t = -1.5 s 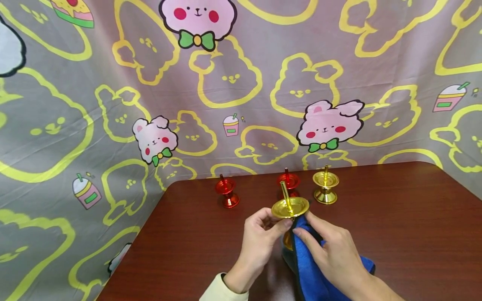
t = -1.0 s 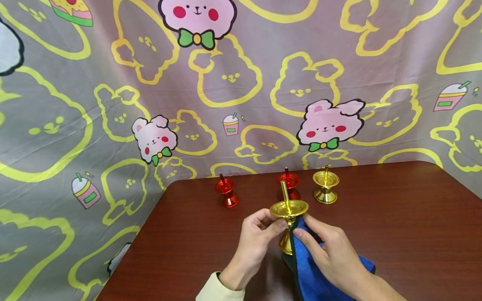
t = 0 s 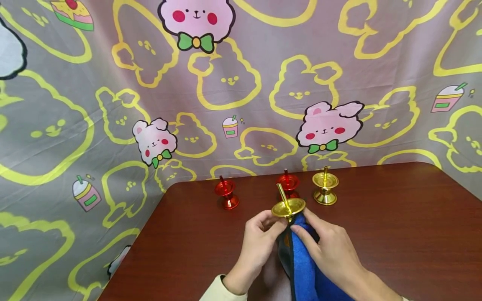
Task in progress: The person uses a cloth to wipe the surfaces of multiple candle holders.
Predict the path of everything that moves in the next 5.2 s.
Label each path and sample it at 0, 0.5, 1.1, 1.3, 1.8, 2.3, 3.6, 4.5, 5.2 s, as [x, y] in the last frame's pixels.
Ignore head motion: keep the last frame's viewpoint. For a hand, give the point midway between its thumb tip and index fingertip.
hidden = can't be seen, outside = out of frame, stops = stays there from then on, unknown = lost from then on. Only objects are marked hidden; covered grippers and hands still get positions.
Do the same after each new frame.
gold candle holder: [289, 215] [288, 216] [288, 217] [289, 218] [288, 223] [289, 221] [263, 202] [260, 189] [260, 189]
blue and gray cloth: [309, 268] [308, 268] [310, 269] [310, 269] [313, 272] [309, 268] [325, 258] [387, 262] [397, 262]
left hand: [287, 217] [287, 222] [287, 220] [287, 220] [285, 218] [287, 222] [265, 200] [261, 190] [258, 197]
right hand: [296, 218] [295, 223] [295, 220] [296, 219] [296, 231] [295, 226] [345, 229] [431, 235] [443, 236]

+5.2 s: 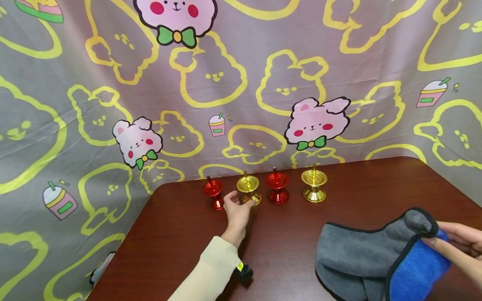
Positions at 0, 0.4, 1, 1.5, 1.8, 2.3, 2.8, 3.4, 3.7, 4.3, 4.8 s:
red candle holder: [277, 186] [277, 186] [277, 185] [281, 188] [288, 193] [286, 224] [284, 234] [288, 236] [287, 236] [293, 236] [294, 240]
blue and gray cloth: [384, 259] [377, 261] [368, 263] [364, 262] [359, 260] [338, 263] [322, 269] [331, 279] [328, 281] [337, 276] [343, 276]
left hand: [247, 197] [269, 200] [279, 188] [287, 190] [291, 196] [291, 224] [291, 235] [298, 239] [299, 236] [299, 238] [300, 241]
right hand: [428, 232] [419, 232] [394, 235] [376, 230] [355, 216] [310, 209] [292, 230] [290, 230] [289, 228] [307, 232] [310, 225]

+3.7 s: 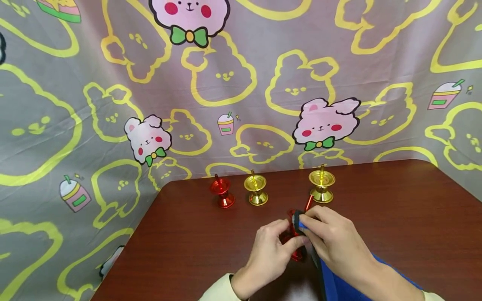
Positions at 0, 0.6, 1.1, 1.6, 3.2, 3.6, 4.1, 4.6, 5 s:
red candle holder: [296, 234] [303, 235] [304, 239] [304, 249] [303, 252] [283, 226] [290, 221] [291, 224] [293, 226]
blue and gray cloth: [339, 279] [347, 275] [353, 275] [357, 273] [341, 264] [339, 258] [332, 268] [329, 274] [328, 272]
left hand: [308, 234] [308, 236] [309, 240] [309, 248] [307, 253] [285, 227] [294, 220] [293, 228] [294, 228]
right hand: [299, 226] [317, 230] [320, 224] [312, 224] [326, 200] [328, 197] [307, 210] [294, 219] [300, 219]

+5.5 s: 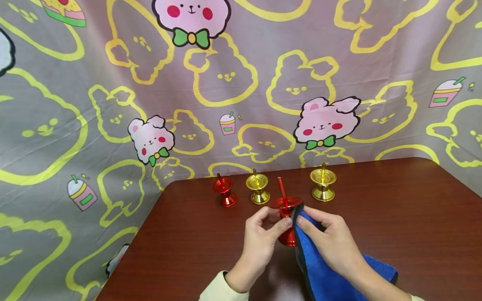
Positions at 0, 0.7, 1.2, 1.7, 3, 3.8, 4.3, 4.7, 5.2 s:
blue and gray cloth: [325, 268] [324, 267] [330, 269] [335, 273] [330, 268] [331, 267] [323, 269] stops
left hand: [290, 217] [281, 210] [288, 216] [295, 219] [286, 217] [286, 214] [292, 218] stops
right hand: [296, 212] [292, 227] [294, 215] [297, 215] [299, 218] [302, 216] [300, 223] [299, 222] [302, 219]

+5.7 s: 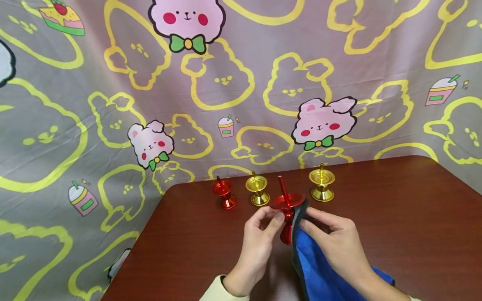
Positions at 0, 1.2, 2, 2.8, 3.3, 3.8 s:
left hand: [285, 213] [289, 218] [290, 219] [290, 219] [290, 216] [296, 221]

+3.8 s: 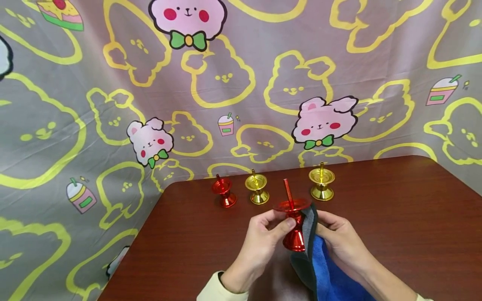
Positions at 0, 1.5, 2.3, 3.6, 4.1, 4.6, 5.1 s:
red candle holder: [294, 220] [289, 212] [290, 214] [285, 218] [291, 220] [286, 210] [286, 215]
left hand: [296, 220] [290, 213] [288, 215] [286, 215] [288, 220] [290, 214] [289, 217]

